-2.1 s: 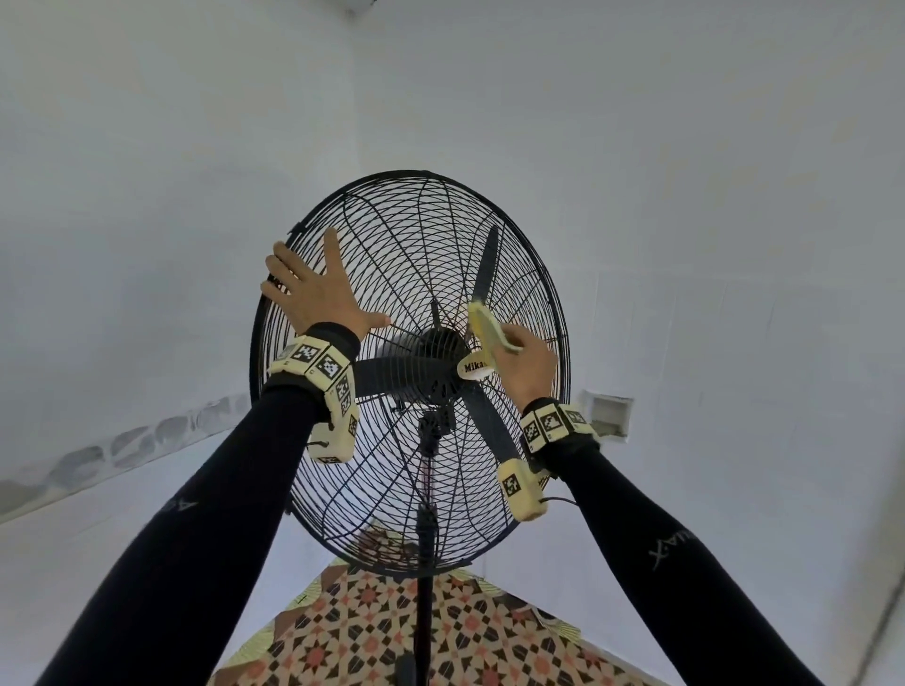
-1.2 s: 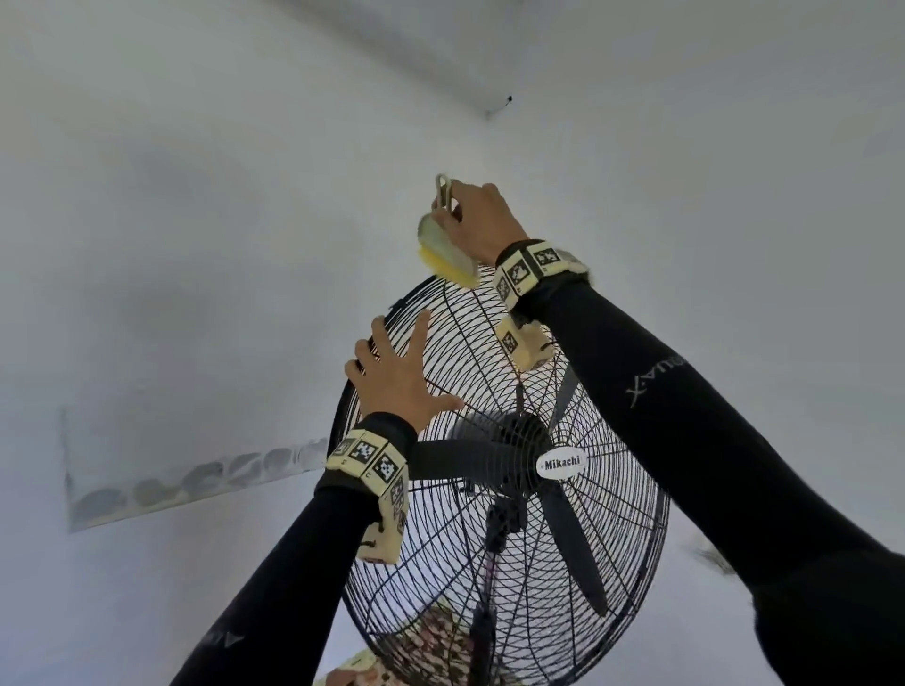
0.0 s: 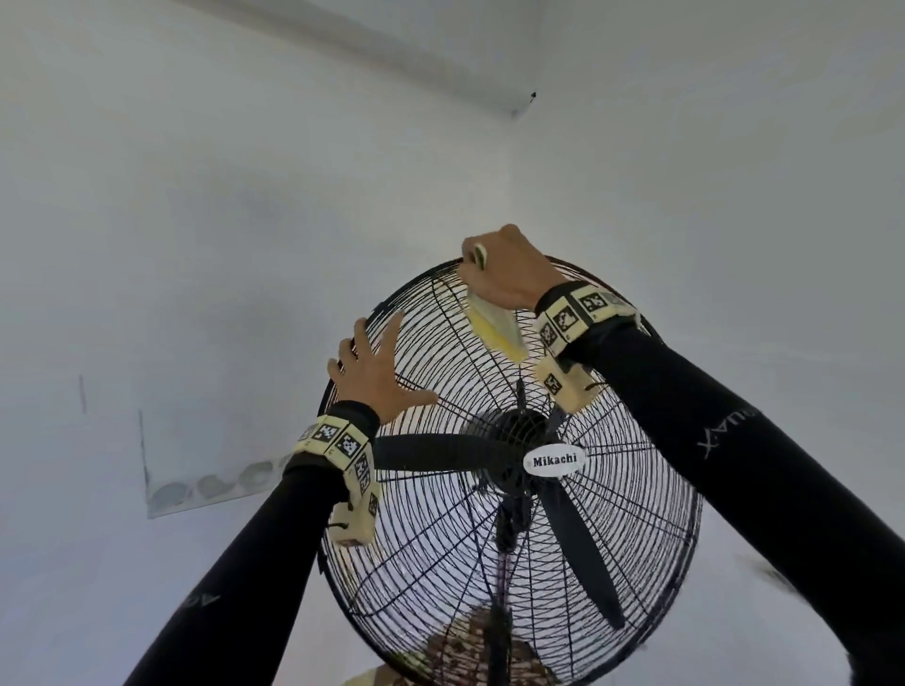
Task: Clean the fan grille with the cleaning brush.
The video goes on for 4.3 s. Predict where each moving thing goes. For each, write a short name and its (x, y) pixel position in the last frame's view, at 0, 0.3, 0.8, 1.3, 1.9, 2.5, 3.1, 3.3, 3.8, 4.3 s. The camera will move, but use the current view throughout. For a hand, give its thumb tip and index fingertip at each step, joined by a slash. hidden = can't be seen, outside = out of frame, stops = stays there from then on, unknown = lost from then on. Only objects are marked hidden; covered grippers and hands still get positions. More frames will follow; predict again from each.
pale green cleaning brush with yellow bristles: (493, 320) (471, 287) (515, 355) (520, 357) (559, 429) (558, 428) (543, 398) (454, 261) (388, 276) (392, 282)
black pedestal fan with round wire grille: (513, 464) (518, 461) (530, 463) (536, 463) (534, 461) (535, 461) (527, 467) (518, 467) (502, 469) (497, 469)
left hand: (437, 394)/(393, 313) (432, 394)/(388, 314) (430, 396)/(390, 312) (428, 395)/(389, 314) (428, 397)/(388, 315) (432, 397)/(387, 315) (437, 396)/(357, 317) (428, 394)/(349, 338) (392, 424)/(335, 394) (391, 430)/(338, 394)
right hand: (465, 265)/(474, 274) (476, 265)/(463, 255) (493, 302)/(494, 321) (523, 318)/(506, 318) (542, 378)/(528, 387) (557, 400)/(542, 400) (541, 345)/(525, 343) (457, 269)/(458, 240) (399, 313)/(366, 299) (408, 276)/(399, 292)

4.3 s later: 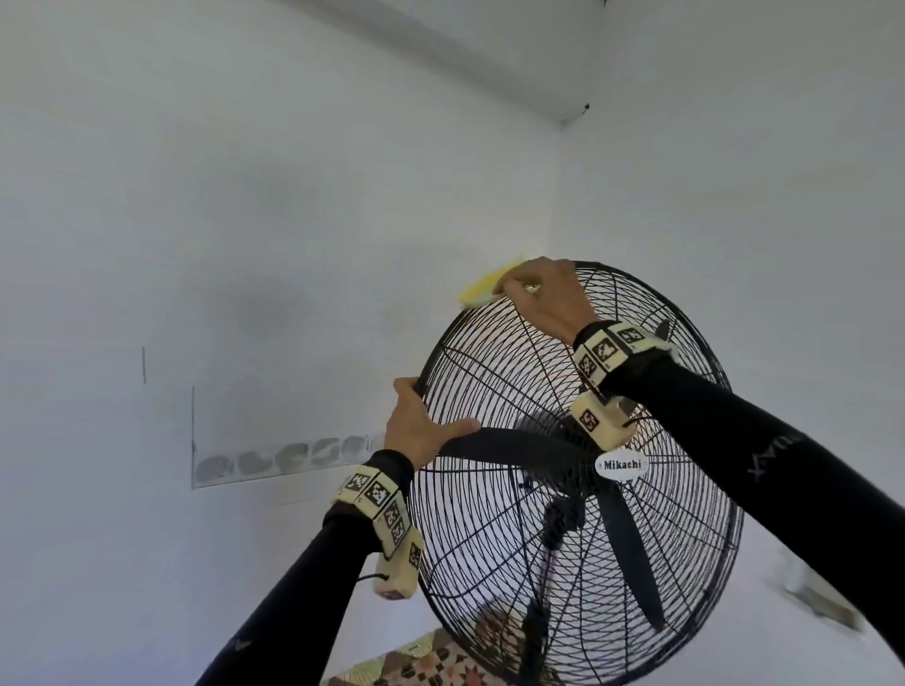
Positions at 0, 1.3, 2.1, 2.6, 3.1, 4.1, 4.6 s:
pale green cleaning brush with yellow bristles: (493, 284) (449, 340) (456, 333) (511, 272) (497, 276) (458, 382) (525, 314)
right hand: (509, 281)/(498, 294) (467, 298)/(464, 320) (454, 327)/(466, 328) (521, 276)/(515, 269) (515, 296)/(483, 268) (490, 381)/(473, 371) (545, 330)/(537, 315)

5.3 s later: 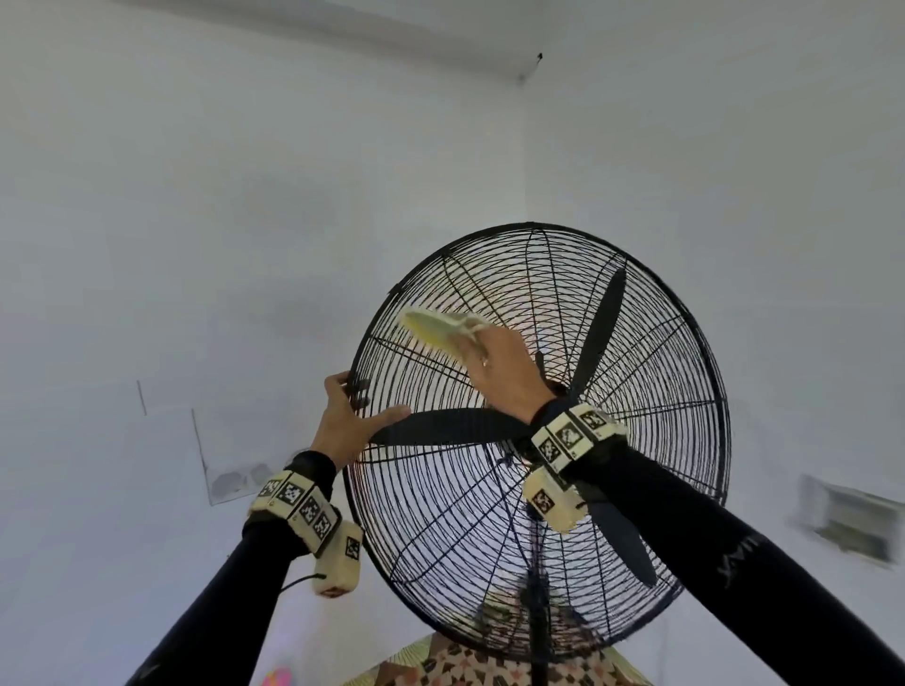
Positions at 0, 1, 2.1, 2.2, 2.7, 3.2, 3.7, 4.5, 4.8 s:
pale green cleaning brush with yellow bristles: (438, 330) (481, 332) (519, 389) (527, 389) (567, 386) (549, 411) (553, 417) (374, 329) (366, 340)
black pedestal fan with round wire grille: (539, 438) (534, 434) (526, 428) (524, 429) (526, 427) (520, 424) (522, 425) (520, 436) (520, 436)
left hand: (408, 408)/(357, 375) (409, 422)/(356, 386) (401, 425)/(353, 391) (400, 425)/(352, 393) (402, 427)/(353, 392) (400, 426)/(353, 394) (404, 428)/(354, 395) (411, 421)/(359, 390) (411, 424)/(359, 391)
right hand: (458, 333)/(452, 325) (493, 347)/(491, 331) (537, 404)/(533, 383) (544, 396)/(546, 380) (580, 403)/(579, 382) (569, 419)/(571, 404) (568, 423)/(570, 412) (323, 307)/(338, 295) (325, 312)/(344, 310)

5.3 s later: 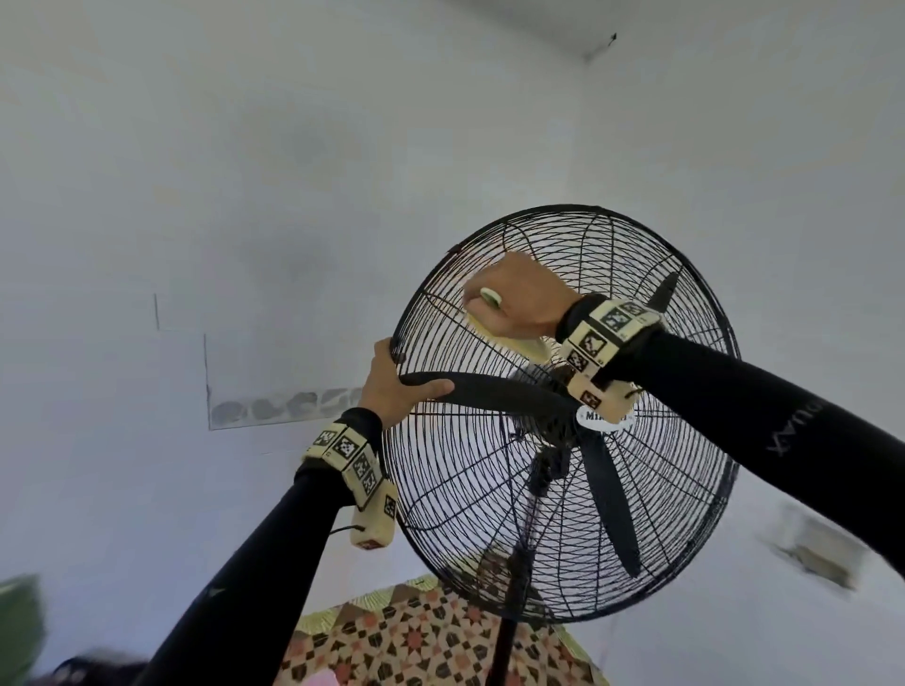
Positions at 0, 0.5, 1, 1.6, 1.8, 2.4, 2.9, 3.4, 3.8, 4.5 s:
pale green cleaning brush with yellow bristles: (505, 334) (516, 336) (580, 387) (609, 390) (633, 415) (635, 419) (644, 420) (505, 380) (443, 286) (384, 354)
black pedestal fan with round wire grille: (561, 413) (583, 414) (602, 417) (611, 416) (607, 416) (605, 412) (591, 408) (586, 412) (557, 409) (544, 408)
left hand: (449, 382)/(399, 343) (450, 383)/(398, 345) (455, 388)/(388, 360) (452, 400)/(389, 369) (452, 399)/(383, 368) (447, 401)/(380, 370) (444, 412)/(387, 375) (450, 440)/(401, 401) (448, 446)/(414, 401) (441, 449)/(415, 402)
right hand: (466, 291)/(467, 306) (512, 319)/(494, 312) (548, 354)/(542, 363) (592, 360)/(575, 368) (593, 377)/(598, 391) (600, 381)/(605, 395) (602, 365)/(610, 385) (517, 338)/(499, 335) (459, 348)/(422, 333) (403, 353)/(397, 368)

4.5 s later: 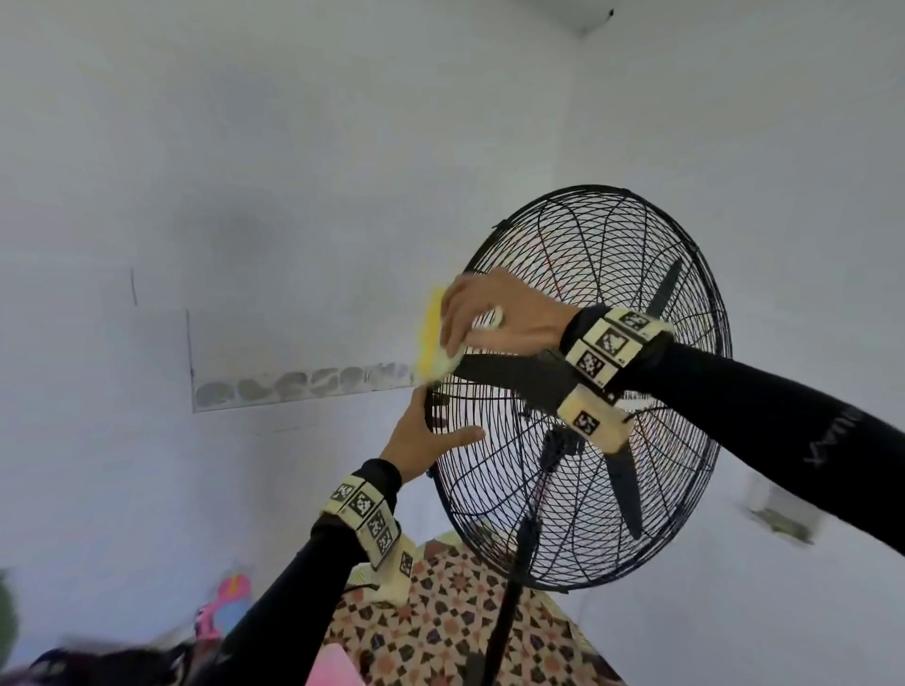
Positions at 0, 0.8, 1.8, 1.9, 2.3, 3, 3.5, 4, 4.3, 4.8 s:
pale green cleaning brush with yellow bristles: (443, 335) (453, 288) (483, 324) (485, 311) (483, 348) (471, 317) (546, 293) (520, 276) (497, 359) (530, 311)
black pedestal fan with round wire grille: (580, 388) (581, 386) (599, 387) (599, 387) (595, 386) (598, 387) (589, 385) (567, 382) stops
left hand: (486, 429)/(448, 383) (483, 438)/(452, 394) (481, 331)/(472, 299) (477, 310)/(462, 296) (464, 338)/(467, 337) (453, 315)/(453, 303) (443, 311)/(439, 307) (452, 301)/(473, 333) (446, 307)/(461, 332) (446, 305)/(469, 338)
right hand: (465, 335)/(455, 349) (471, 332)/(436, 317) (496, 308)/(494, 306) (520, 294)/(507, 289) (554, 288)/(534, 266) (502, 320)/(497, 284) (551, 315)/(571, 272) (533, 288)/(529, 294) (529, 355)/(516, 356) (570, 307)/(547, 319)

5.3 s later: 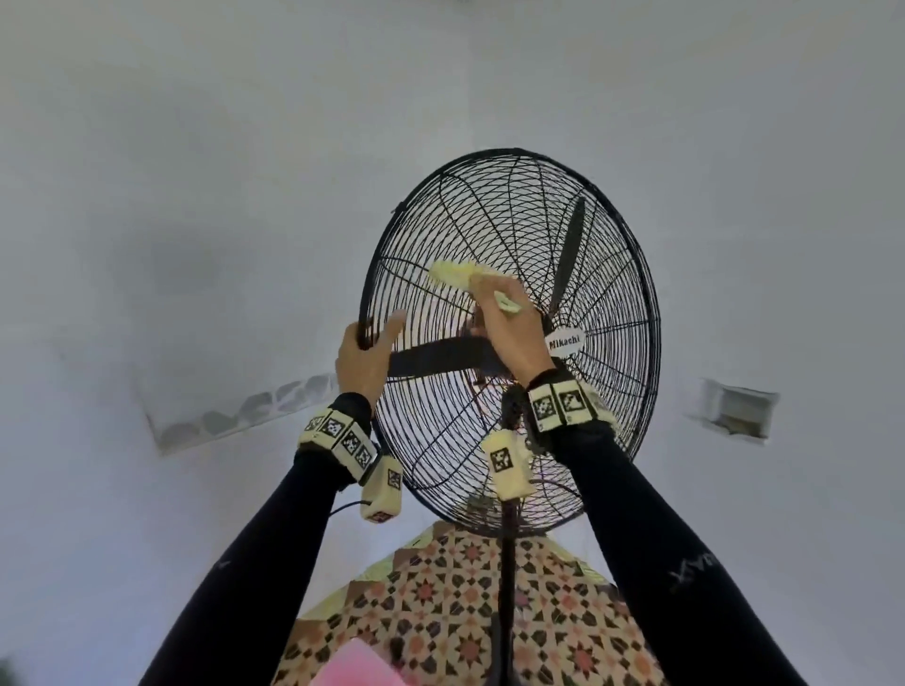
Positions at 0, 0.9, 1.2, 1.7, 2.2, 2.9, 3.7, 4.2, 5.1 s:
pale green cleaning brush with yellow bristles: (467, 279) (492, 305) (499, 307) (500, 315) (508, 358) (536, 333) (543, 341) (556, 352) (499, 377)
black pedestal fan with round wire grille: (511, 342) (541, 339) (539, 339) (535, 338) (531, 340) (533, 337) (535, 339) (536, 339) (505, 341)
left hand: (393, 309)/(382, 327) (418, 350)/(369, 353) (415, 353)/(368, 355) (412, 353)/(365, 353) (409, 356)/(359, 354) (412, 358)/(364, 356) (414, 359)/(366, 356) (418, 358)/(367, 356) (408, 369)/(367, 356)
right hand: (475, 282)/(474, 288) (503, 305)/(492, 307) (525, 307)/(511, 309) (523, 312)/(511, 323) (529, 347)/(514, 358) (552, 336)/(546, 338) (567, 334)/(556, 347) (585, 335)/(573, 342) (520, 363)/(510, 369)

